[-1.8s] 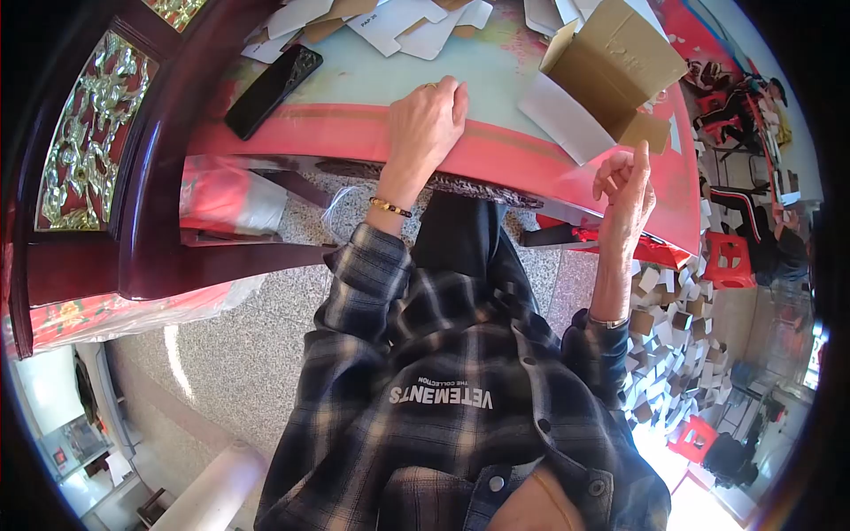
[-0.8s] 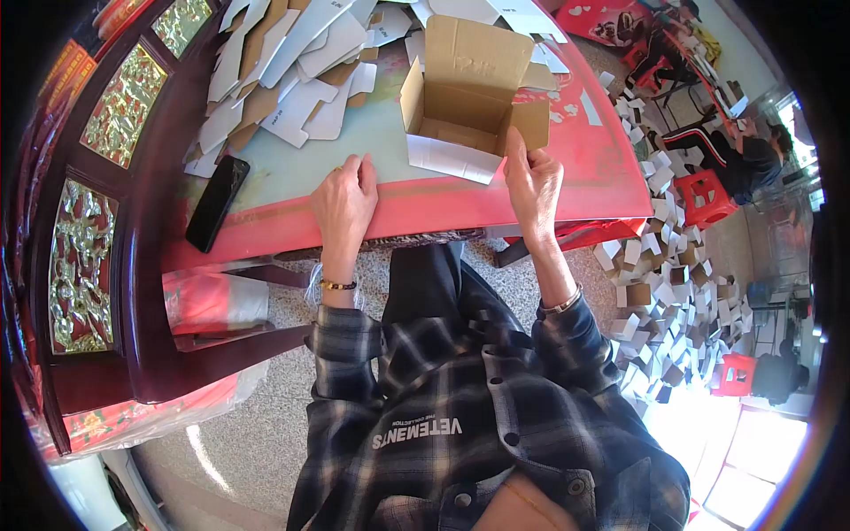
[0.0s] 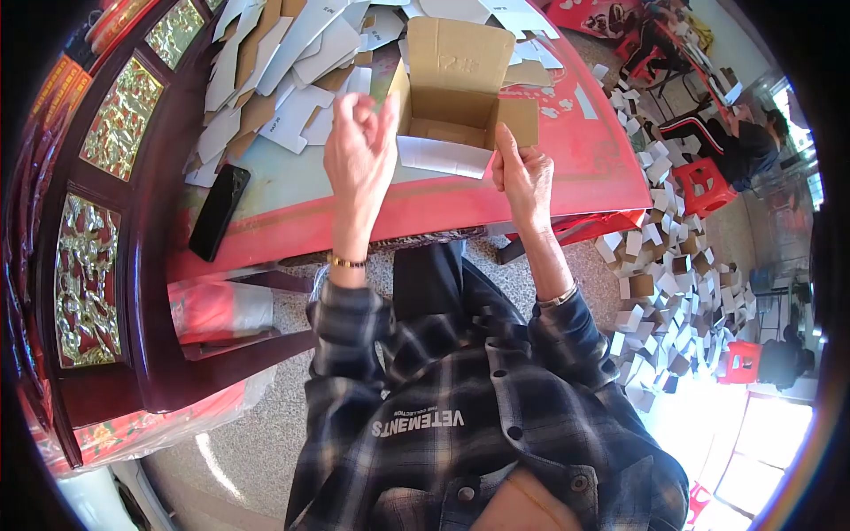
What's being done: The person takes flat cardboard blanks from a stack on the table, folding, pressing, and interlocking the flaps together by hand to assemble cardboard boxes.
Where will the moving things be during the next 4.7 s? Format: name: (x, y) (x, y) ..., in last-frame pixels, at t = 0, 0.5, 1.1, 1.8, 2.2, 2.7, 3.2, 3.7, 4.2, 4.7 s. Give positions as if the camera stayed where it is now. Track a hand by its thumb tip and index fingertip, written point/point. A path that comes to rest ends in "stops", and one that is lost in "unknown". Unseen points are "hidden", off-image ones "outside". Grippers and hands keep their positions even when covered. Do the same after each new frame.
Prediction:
white cardboard box with brown interior: (452, 114) (450, 115) (450, 113) (454, 117) (453, 116) (458, 120) (458, 120) (478, 135) (467, 224) (592, 250)
left hand: (393, 100)/(370, 107) (382, 94)/(374, 108) (407, 105)/(388, 100) (413, 113)/(394, 108) (408, 113)/(391, 109) (320, 165)/(320, 167) (335, 167)/(342, 182) stops
right hand: (502, 126)/(496, 173) (502, 125)/(500, 173) (493, 130)/(499, 150) (502, 124)/(507, 149) (503, 126)/(509, 156) (554, 128)/(550, 170) (482, 182)/(514, 98) (483, 191)/(501, 161) (466, 298)/(484, 217) (533, 307)/(537, 286)

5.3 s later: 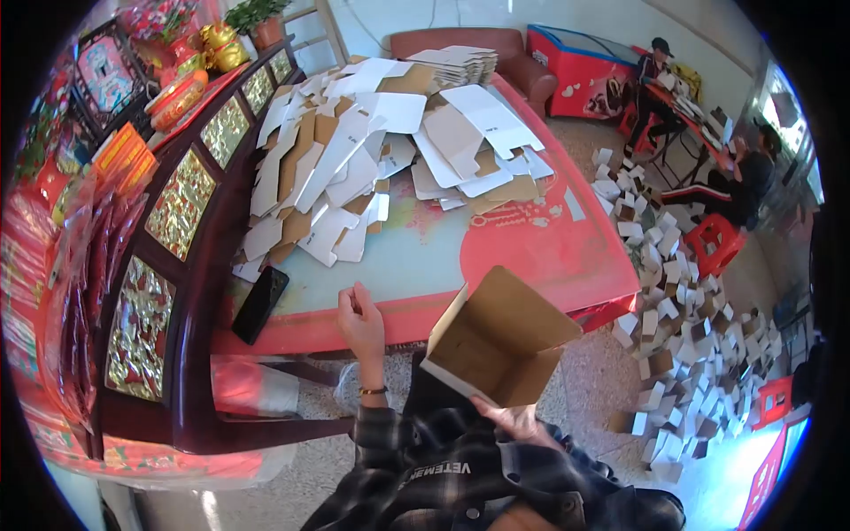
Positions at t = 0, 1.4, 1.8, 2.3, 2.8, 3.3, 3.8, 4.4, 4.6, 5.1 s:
white cardboard box with brown interior: (494, 345) (479, 247) (543, 259) (664, 360) (559, 390) (639, 363) hidden hidden hidden hidden
left hand: (360, 284)/(363, 297) (424, 240)/(438, 237) (424, 267)/(421, 272) (415, 266)/(418, 294) stops
right hand: (465, 406)/(491, 362) (469, 302)/(487, 246) (512, 308)/(546, 274) (644, 371)/(657, 376) (554, 390)/(551, 389) (652, 352)/(641, 352) (685, 272)/(686, 267) (377, 376)/(379, 371) (385, 351)/(381, 347) (404, 402)/(401, 411)

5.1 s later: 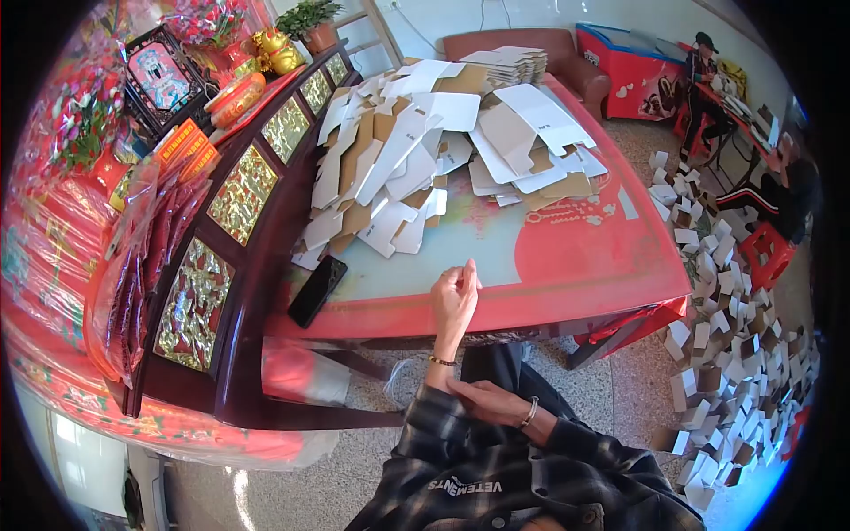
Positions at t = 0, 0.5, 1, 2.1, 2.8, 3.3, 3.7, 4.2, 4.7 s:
white die-cut cardboard box blank: (529, 123) (529, 123) (529, 123) (529, 123) (528, 118) (484, 107) (453, 240) (463, 255) (462, 251)
left hand: (470, 261)/(473, 285) (472, 261)/(475, 285) (487, 274)/(480, 294) (539, 156)/(533, 112) (512, 130)/(524, 107) (463, 141)/(455, 112) (447, 272)/(442, 251) (439, 288)/(439, 273) (438, 290)/(437, 272)
right hand: (449, 393)/(446, 403) (430, 392)/(434, 383) (492, 357)/(478, 339) (584, 147)/(574, 145) (579, 151)/(568, 148) (589, 160)/(575, 155) (583, 215)/(571, 211) (663, 206)/(602, 175) (675, 345)/(591, 313)

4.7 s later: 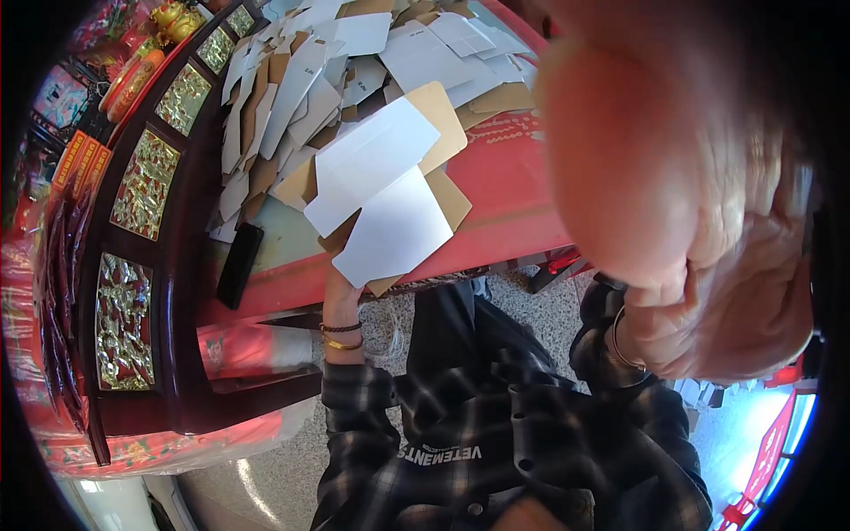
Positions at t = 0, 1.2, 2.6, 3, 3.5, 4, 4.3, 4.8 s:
white die-cut cardboard box blank: (385, 189) (450, 217) (397, 185) (437, 214) (531, 188) (465, 113) (390, 107) (433, 112)
left hand: (360, 239)/(358, 218) (384, 235)/(390, 194) (412, 263)/(386, 217) (438, 316)/(334, 162) (470, 347)/(286, 124) (457, 163)/(380, 69) (382, 155)/(356, 87) (410, 174)/(291, 83)
right hand: (698, 421)/(517, 412) (511, 180)/(489, 177) (547, 234)/(573, 177) (492, 325)/(553, 111) (550, 285)/(523, 182) (478, 151)/(503, 74) (423, 143)/(465, 47) (442, 198)/(471, 66)

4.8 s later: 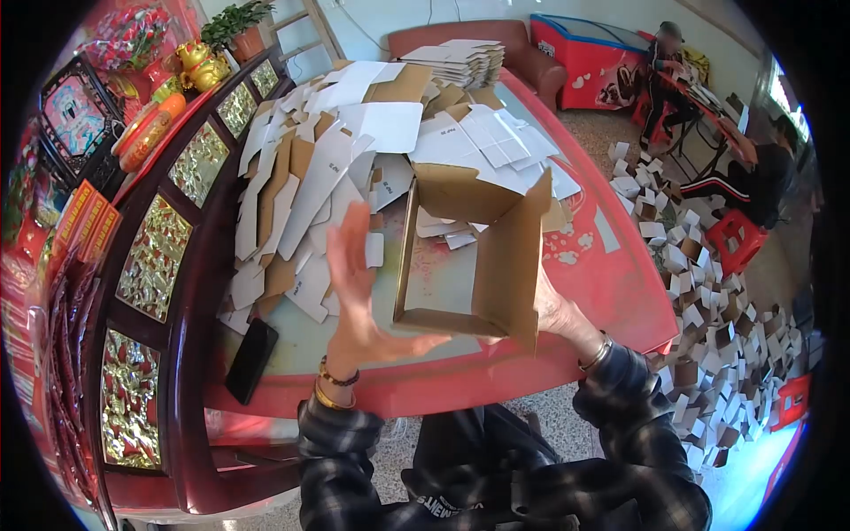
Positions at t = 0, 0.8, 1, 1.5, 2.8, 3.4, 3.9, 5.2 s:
white die-cut cardboard box blank: (471, 252) (447, 287) (442, 287) (454, 263) (459, 245) (454, 240) (481, 268) (473, 302)
left hand: (450, 340)/(324, 225) (466, 359)/(450, 298) (452, 374)/(449, 310) (420, 359)/(404, 263) (398, 264)/(425, 242) (434, 297)/(420, 233) (458, 317)/(426, 243) (456, 362)/(407, 251)
right hand: (474, 345)/(515, 201) (477, 357)/(502, 211) (477, 356)/(496, 207) (475, 354)/(502, 198) (515, 242)/(479, 233) (478, 261)/(477, 203) (503, 290)/(494, 237) (501, 358)/(512, 244)

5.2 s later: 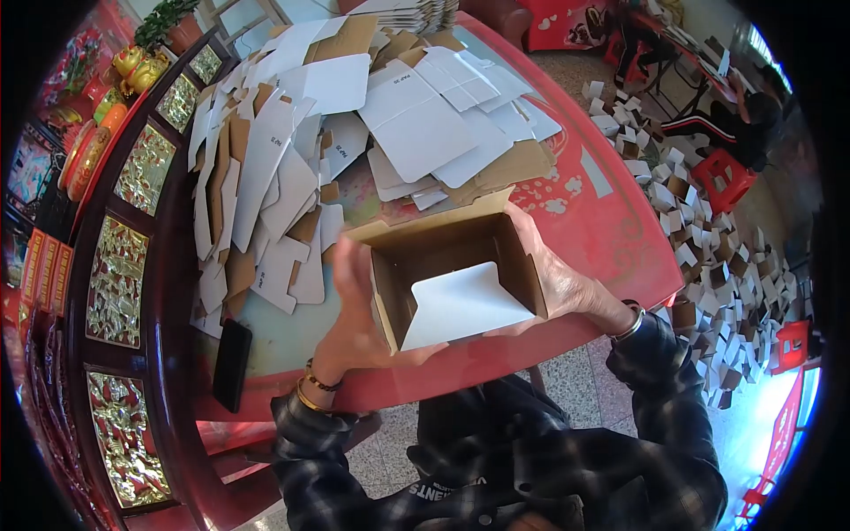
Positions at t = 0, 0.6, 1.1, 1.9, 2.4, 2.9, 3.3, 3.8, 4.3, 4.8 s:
white die-cut cardboard box blank: (449, 276) (446, 279) (450, 275) (459, 282) (439, 270) (443, 282) (461, 299) (465, 311) (451, 311) (445, 322)
left hand: (439, 348)/(359, 226) (427, 349)/(362, 316) (418, 348)/(397, 273) (415, 312)/(420, 241) (449, 391)/(476, 392) (338, 318)/(292, 261) (401, 333)/(373, 286) (420, 361)/(408, 304) (423, 358)/(440, 318) (437, 381)/(325, 250)
right hand: (491, 336)/(490, 200) (489, 335)/(484, 206) (485, 335)/(493, 192) (486, 342)/(508, 201) (480, 330)/(501, 198) (482, 340)/(505, 196) (501, 354)/(507, 229) (514, 346)/(548, 234) (499, 356)/(487, 309) (489, 368)/(477, 285)

